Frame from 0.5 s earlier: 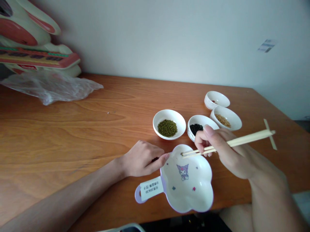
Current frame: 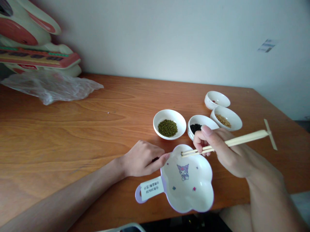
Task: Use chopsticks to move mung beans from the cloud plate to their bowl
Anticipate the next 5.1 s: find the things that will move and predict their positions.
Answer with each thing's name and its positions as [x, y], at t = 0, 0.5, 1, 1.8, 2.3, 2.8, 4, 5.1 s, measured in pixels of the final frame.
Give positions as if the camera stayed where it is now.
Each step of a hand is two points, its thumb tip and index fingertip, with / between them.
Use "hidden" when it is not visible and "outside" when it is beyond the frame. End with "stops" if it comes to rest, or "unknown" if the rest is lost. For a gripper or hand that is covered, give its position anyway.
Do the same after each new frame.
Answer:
pair of wooden chopsticks: [226, 144] [250, 135] [251, 144] [226, 144] [227, 147] [224, 147] [224, 151] [222, 150]
right hand: [202, 130]/[204, 154] [253, 102]/[224, 140] [218, 127]/[216, 152] [198, 132]/[203, 151] [201, 131]/[205, 153] [197, 132]/[203, 154] [194, 135]/[203, 157] [193, 133]/[201, 157]

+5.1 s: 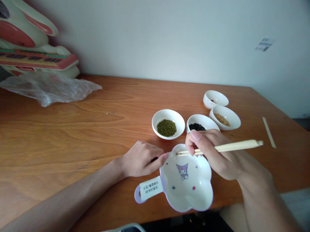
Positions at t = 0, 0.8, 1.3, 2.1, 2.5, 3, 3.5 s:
pair of wooden chopsticks: [219, 148] [250, 125] outside [213, 140] [208, 136] [206, 128] [210, 124]
white bowl of mung beans: [168, 125] [168, 125] [168, 125] [176, 120] [185, 102] [200, 95] [208, 92]
white bowl of black beans: [202, 128] [202, 128] [202, 128] [207, 125] [203, 120] [204, 115] [206, 110]
left hand: [167, 158]/[157, 165] [166, 157]/[155, 164] [162, 147]/[154, 158] [176, 130]/[171, 134] [185, 110]/[182, 112] [198, 102]/[192, 106] [196, 101]/[192, 103]
right hand: [191, 132]/[200, 156] outside/[241, 128] [285, 156]/[261, 154] [198, 136]/[197, 139] [194, 130]/[194, 133] [195, 121]/[193, 123] [198, 119]/[195, 121]

